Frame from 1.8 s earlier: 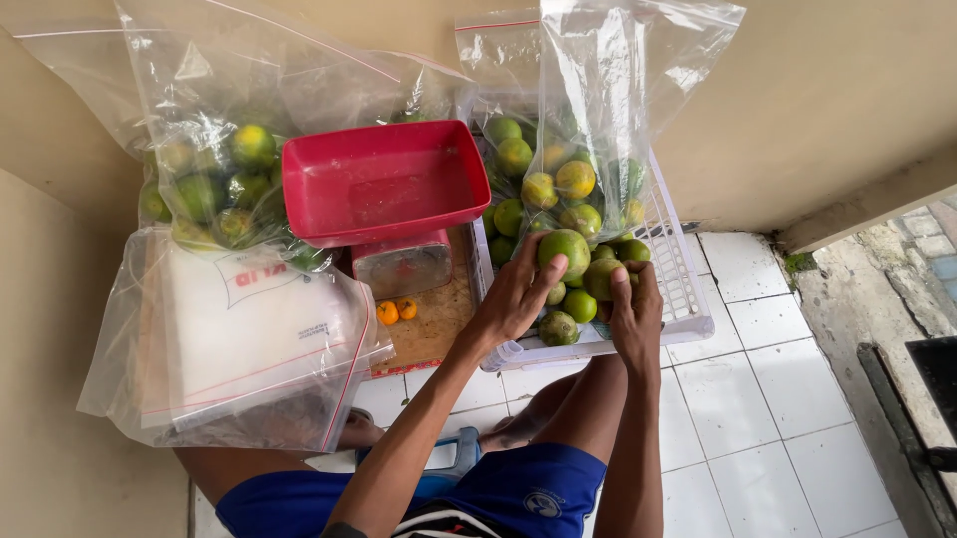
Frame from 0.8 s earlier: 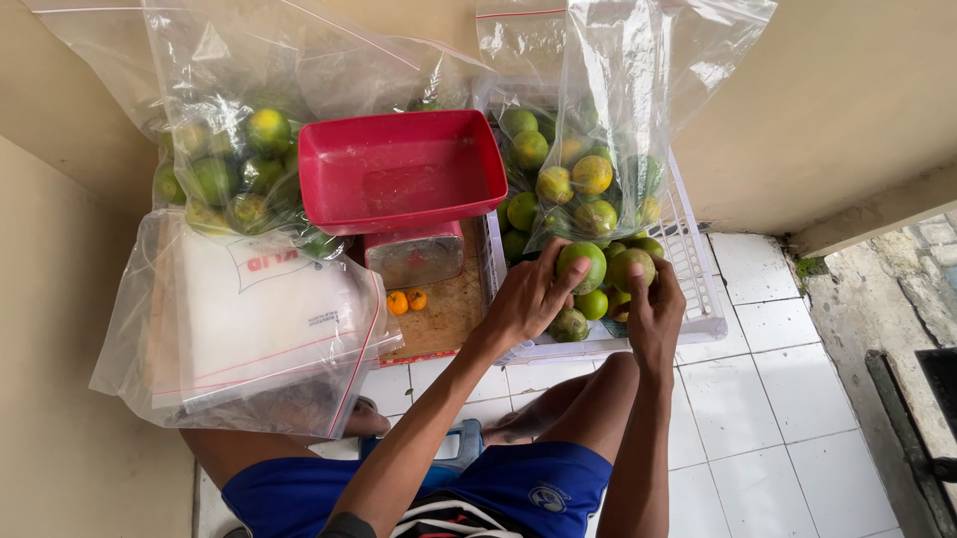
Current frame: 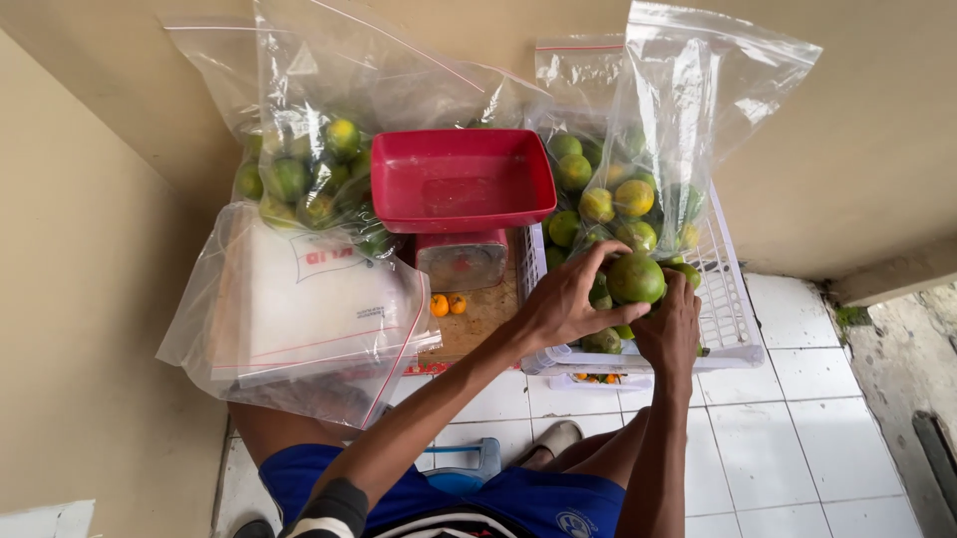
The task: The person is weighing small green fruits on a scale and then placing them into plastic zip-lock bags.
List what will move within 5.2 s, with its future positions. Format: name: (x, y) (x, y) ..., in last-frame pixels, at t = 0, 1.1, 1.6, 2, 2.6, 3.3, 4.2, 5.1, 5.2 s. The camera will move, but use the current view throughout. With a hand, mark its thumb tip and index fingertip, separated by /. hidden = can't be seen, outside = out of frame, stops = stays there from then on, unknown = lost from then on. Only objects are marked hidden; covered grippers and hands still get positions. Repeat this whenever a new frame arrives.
large green citrus fruit: (636, 279) (419, 161) (418, 164) (429, 167) (437, 165) (472, 169) stops
dull green citrus fruit: hidden (627, 297) (626, 298) (626, 297) (646, 298) (660, 294) stops
blemished green citrus fruit: (601, 341) (601, 341) (601, 341) (601, 341) (601, 341) (601, 341) (601, 341) (635, 330) (664, 317)
yellowish-green citrus fruit: (683, 275) (683, 275) (683, 275) (683, 275) (683, 275) (683, 275) (683, 275) (708, 301) (712, 287)
left hand: (643, 315)/(632, 248) (409, 185)/(421, 135) (406, 184)/(414, 147) (410, 186)/(424, 146) (416, 186)/(433, 133) (591, 312)/(598, 297) (599, 345)/(586, 326) (624, 352)/(639, 312) (659, 334)/(661, 291)
right hand: (625, 306)/(659, 276) (615, 312)/(629, 282) (615, 310)/(628, 280) (620, 302)/(636, 281) (637, 290)/(645, 283) (735, 303)/(738, 286) (682, 330)/(699, 308) (688, 321)/(729, 307) (701, 306)/(733, 291)

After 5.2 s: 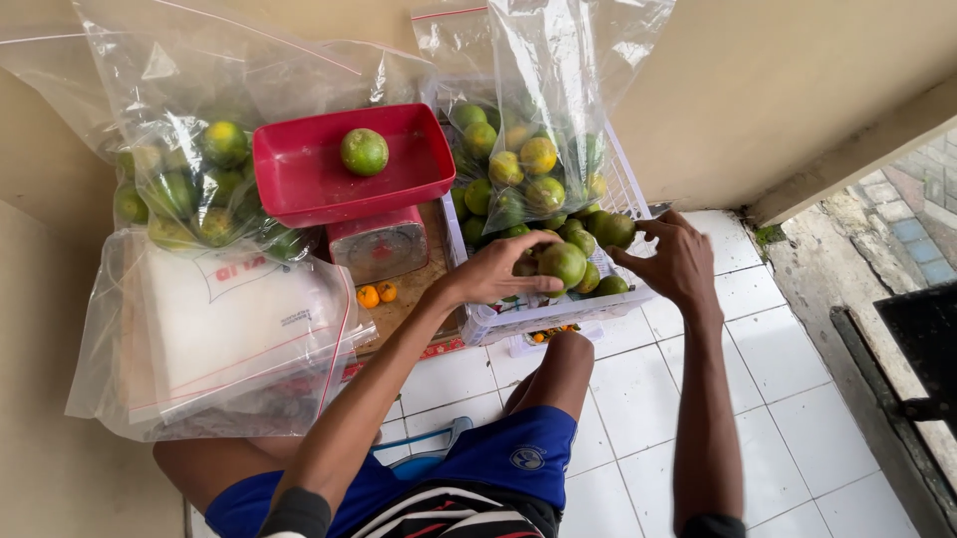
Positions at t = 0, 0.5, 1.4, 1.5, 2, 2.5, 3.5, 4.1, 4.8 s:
blemished green citrus fruit: (561, 266) (503, 219) (510, 223) (508, 226) (508, 229) (511, 221) (501, 224) (502, 232) (505, 235)
yellowish-green citrus fruit: (615, 230) (584, 226) (573, 238) (569, 239) (579, 244) (575, 225) (565, 225) (556, 226) (579, 241)
left hand: (562, 283)/(564, 243) (500, 225)/(504, 205) (526, 233)/(515, 192) (523, 230)/(517, 198) (489, 210)/(515, 205) (516, 230)/(507, 189) (504, 223)/(500, 194) (508, 231)/(506, 202) (508, 228)/(513, 209)
right hand: (608, 249)/(635, 231) (616, 233)/(570, 213) (575, 231)/(568, 218) (568, 233)/(562, 219) (605, 225)/(563, 230) (588, 223)/(591, 202) (549, 232)/(588, 210) (536, 239)/(581, 214) (605, 231)/(583, 227)

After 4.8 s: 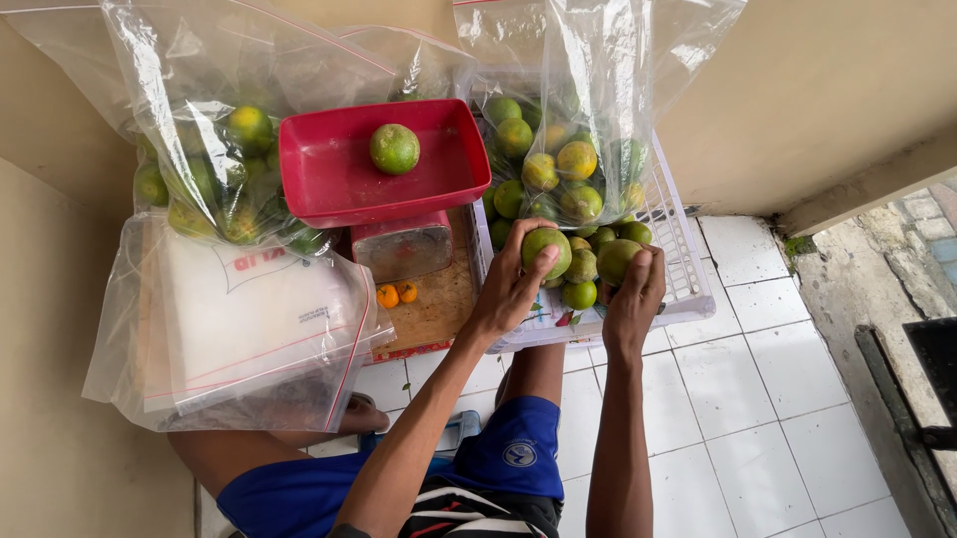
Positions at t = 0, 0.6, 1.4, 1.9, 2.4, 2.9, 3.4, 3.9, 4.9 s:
blemished green citrus fruit: (544, 253) (551, 238) (569, 252) (571, 252) (570, 263) (564, 288) hidden hidden hidden
yellowish-green citrus fruit: (621, 262) (615, 245) (629, 244) (628, 245) (627, 248) (645, 255) (635, 258) (578, 191) (364, 146)
left hand: (550, 247)/(554, 224) (555, 243)/(546, 195) (585, 278)/(573, 218) (588, 270)/(569, 226) (586, 285)/(577, 220) (568, 314)/(570, 273) (550, 299)/(555, 295) (559, 293)/(555, 307) (593, 295)/(584, 260)
right hand: (652, 254)/(625, 245) (597, 258)/(636, 221) (639, 248)/(645, 236) (636, 243)/(651, 240) (603, 254)/(655, 231) (682, 262)/(662, 236) (671, 269)/(620, 259) (549, 230)/(597, 173) (370, 167)/(352, 127)

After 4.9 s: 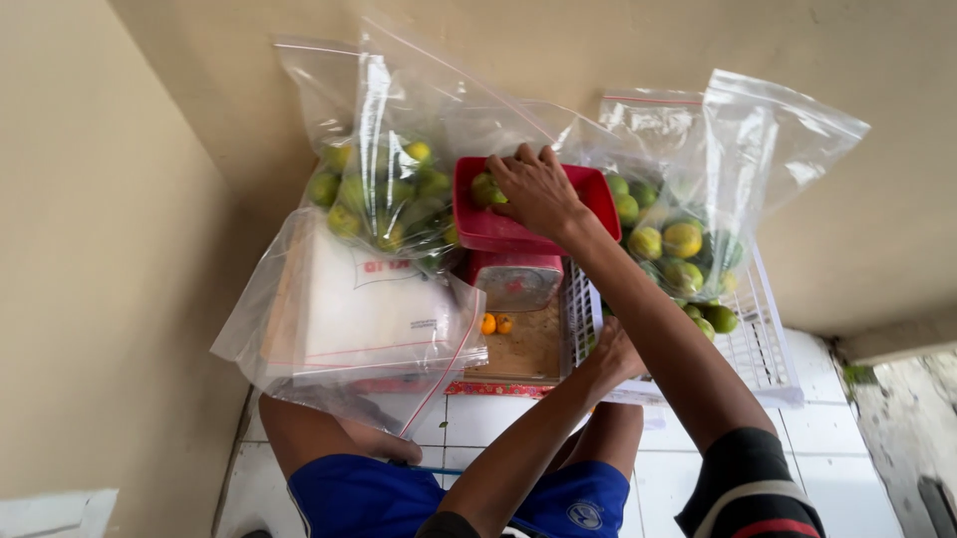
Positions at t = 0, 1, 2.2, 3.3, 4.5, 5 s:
left hand: (661, 370)/(655, 334) (657, 339)/(644, 330) (671, 338)/(677, 334) (700, 354)/(704, 319) (675, 343)/(674, 301) (705, 332)/(675, 295)
right hand: (499, 208)/(496, 172) (505, 199)/(507, 158) (725, 343)/(731, 314) (721, 370)/(727, 340) (723, 328)/(730, 322) (705, 404)/(717, 381)

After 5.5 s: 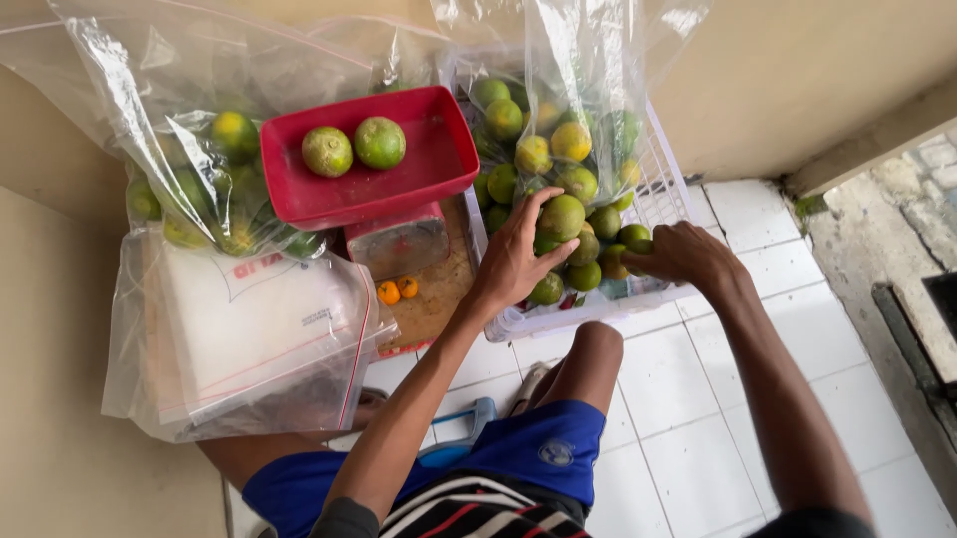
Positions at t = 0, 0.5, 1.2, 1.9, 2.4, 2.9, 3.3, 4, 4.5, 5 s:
green citrus fruit: (561, 217) (548, 209) (532, 206) (542, 215) (548, 231) (559, 223) (554, 224) (560, 243) (560, 236) (565, 270)
dark green citrus fruit: (630, 262) (609, 239) (613, 230) (620, 244) (623, 234) (630, 239) (637, 242) (629, 239) (606, 224) (625, 235)
left hand: (577, 239)/(562, 186) (579, 230)/(558, 178) (551, 217)/(541, 176) (566, 223)/(544, 190) (542, 212)/(553, 212) (573, 235)/(559, 188) (569, 245)/(561, 192) (567, 241)/(565, 229) (566, 264)/(568, 210) (571, 301)/(577, 247)
right hand: (619, 261)/(660, 265) (565, 245)/(594, 216) (585, 247)/(625, 209) (654, 229)/(611, 250) (634, 220)/(630, 220) (606, 226)/(642, 221) (613, 218)/(636, 226) (664, 223)/(623, 230) (592, 242)/(621, 207) (652, 223)/(619, 228)

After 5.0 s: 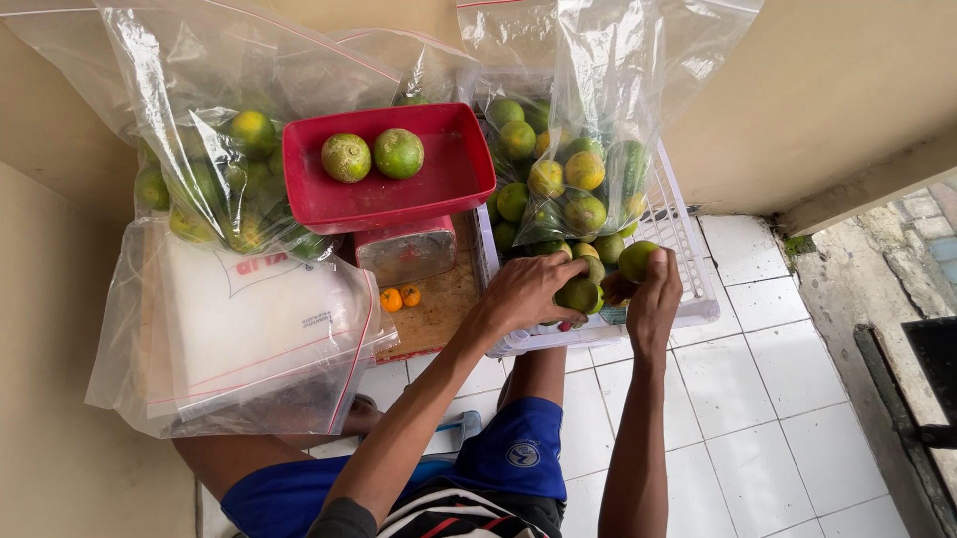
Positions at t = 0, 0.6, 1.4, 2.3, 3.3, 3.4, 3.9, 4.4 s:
green citrus fruit: (577, 291) (573, 251) (576, 244) (575, 249) (585, 260) (581, 256) (581, 270) (590, 278)
left hand: (582, 322)/(591, 270) (590, 273)/(585, 224) (586, 258)/(568, 222) (584, 251)/(570, 235) (598, 287)/(575, 247) (595, 279)/(573, 241) (587, 298)/(591, 248) (614, 297)/(581, 265)
right hand: (667, 252)/(633, 254) (602, 264)/(654, 247) (665, 260)/(633, 267) (631, 251)/(632, 247) (661, 257)/(634, 264) (649, 255)/(638, 256) (614, 269)/(659, 252) (648, 259)/(653, 260)

